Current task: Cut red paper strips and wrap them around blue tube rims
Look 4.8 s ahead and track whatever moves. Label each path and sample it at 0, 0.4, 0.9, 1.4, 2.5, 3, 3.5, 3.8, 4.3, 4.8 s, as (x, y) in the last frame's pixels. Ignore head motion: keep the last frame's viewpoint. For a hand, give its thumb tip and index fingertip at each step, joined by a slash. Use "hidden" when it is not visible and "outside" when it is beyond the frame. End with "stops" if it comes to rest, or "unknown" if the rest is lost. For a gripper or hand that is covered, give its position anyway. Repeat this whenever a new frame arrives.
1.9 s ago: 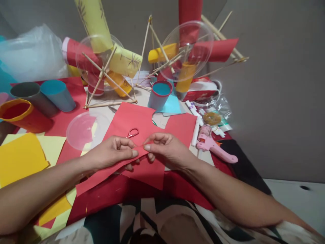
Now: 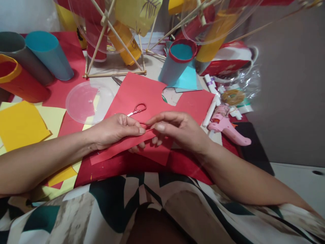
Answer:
red paper strip: (125, 144) (125, 148) (125, 149) (125, 149) (135, 140) (129, 145) (135, 144) (145, 134) (144, 136) (148, 135)
left hand: (147, 131)/(144, 140) (148, 133)/(143, 144) (151, 134)/(143, 143) (150, 134)/(144, 146) (149, 130)/(142, 143) (150, 131)/(141, 143) (149, 134)/(142, 144) (148, 135)/(142, 141) (151, 127)/(136, 145) (147, 131)/(137, 145)
right hand: (152, 127)/(148, 129) (145, 134)/(153, 139) (149, 130)/(155, 140) (147, 131)/(153, 144) (148, 134)/(156, 138) (149, 138)/(154, 139) (148, 138)/(154, 139) (151, 131)/(157, 134) (156, 131)/(156, 138) (155, 125)/(158, 139)

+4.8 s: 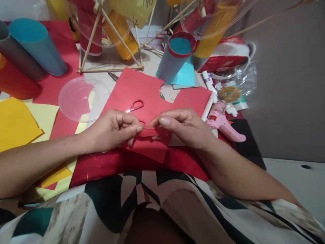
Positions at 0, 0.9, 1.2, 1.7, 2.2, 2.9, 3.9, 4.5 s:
red paper strip: (145, 133) (144, 137) (144, 138) (147, 141) (151, 138) (145, 143) (146, 141) (143, 146)
left hand: (144, 129)/(134, 144) (143, 140)/(131, 149) (149, 134)/(126, 149) (144, 138)/(135, 150) (143, 137)/(138, 144) (144, 141)/(142, 140) (143, 139)/(143, 138) (148, 141)/(139, 154)
right hand: (153, 123)/(155, 136) (150, 131)/(153, 138) (150, 134)/(152, 140) (146, 136)/(154, 144) (158, 119)/(159, 129) (145, 140)/(150, 146) (147, 139)/(155, 147) (149, 143)/(157, 152)

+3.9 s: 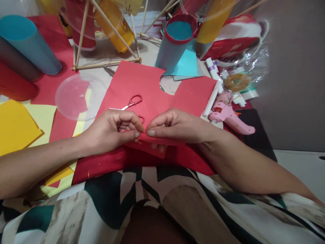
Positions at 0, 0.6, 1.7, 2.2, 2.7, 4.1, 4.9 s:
red paper strip: (144, 138) (141, 143) (140, 151) (144, 143) (145, 139) (145, 147) (146, 140)
left hand: (141, 135)/(141, 135) (146, 137)/(138, 151) (144, 145)/(138, 151) (142, 139)/(141, 143) (142, 138)/(141, 137) (143, 144)/(139, 151) (141, 136)/(141, 139)
right hand: (145, 135)/(154, 143) (148, 139)/(156, 148) (147, 142)/(162, 149) (145, 138)/(168, 142) (152, 137)/(168, 142) (150, 141)/(161, 149) (145, 136)/(160, 143)

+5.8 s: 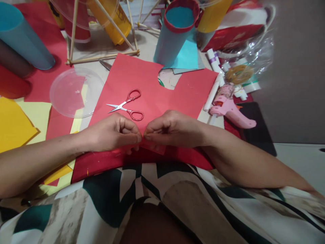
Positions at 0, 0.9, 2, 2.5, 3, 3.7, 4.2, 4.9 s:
red paper strip: (146, 143) (149, 137) (167, 137) (160, 138) (163, 139) (172, 138) stops
left hand: (141, 140)/(137, 149) (142, 135)/(134, 146) (140, 133)/(139, 136) (142, 134)/(141, 133) (140, 132)/(144, 133) (138, 130)/(141, 127) (135, 127)/(136, 127) (137, 129)/(137, 125)
right hand: (146, 138)/(158, 146) (148, 132)/(171, 136) (149, 134)/(165, 140) (147, 134)/(156, 143) (146, 132)/(152, 139) (148, 131)/(155, 137) (150, 133)/(155, 137) (149, 132)/(158, 135)

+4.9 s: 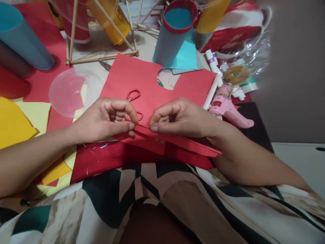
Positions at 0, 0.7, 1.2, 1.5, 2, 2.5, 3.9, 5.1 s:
red paper strip: (172, 138) (165, 143) (165, 145) (166, 145) (167, 143) (169, 140) (122, 131) (136, 105)
left hand: (137, 129)/(137, 124) (136, 130)/(139, 134) (144, 132)/(139, 136) (142, 131)/(138, 137) (144, 131)/(138, 134) (143, 126)/(136, 132) (132, 115)/(128, 131) (104, 90)/(110, 93)
right hand: (149, 131)/(157, 135) (145, 132)/(148, 135) (145, 135)/(153, 138) (144, 134)/(150, 138) (143, 131)/(153, 137) (142, 129)/(151, 138) (146, 109)/(149, 115) (154, 107)/(154, 111)

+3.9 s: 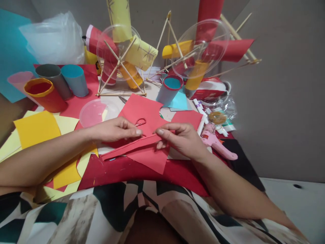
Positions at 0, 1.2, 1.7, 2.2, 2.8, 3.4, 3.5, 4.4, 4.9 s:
red paper strip: (135, 145) (147, 128) (160, 97) (155, 96) (148, 94) (166, 73) (165, 74) (179, 59) (183, 68)
plain blue paper tube: (76, 81) (76, 81) (75, 79) (143, 137) (157, 150) (157, 111) (159, 112) (187, 93) (177, 99)
large red paper sheet with cutout: (147, 125) (147, 125) (147, 125) (147, 125) (147, 125) (147, 125) (147, 125) (145, 118) (136, 121)
small red-handled scissors: (137, 125) (137, 125) (137, 125) (137, 125) (137, 125) (137, 125) (137, 125) (132, 126) (130, 120)
left hand: (144, 134)/(139, 146) (127, 115)/(129, 118) (74, 80)/(76, 82) (144, 148)/(140, 149) (152, 162)/(150, 164) (157, 119)/(154, 118) (157, 121)/(158, 116) (167, 153)/(176, 139) (166, 145)/(162, 133)
right hand: (155, 131)/(155, 136) (159, 131)/(159, 135) (178, 114)/(177, 119) unknown

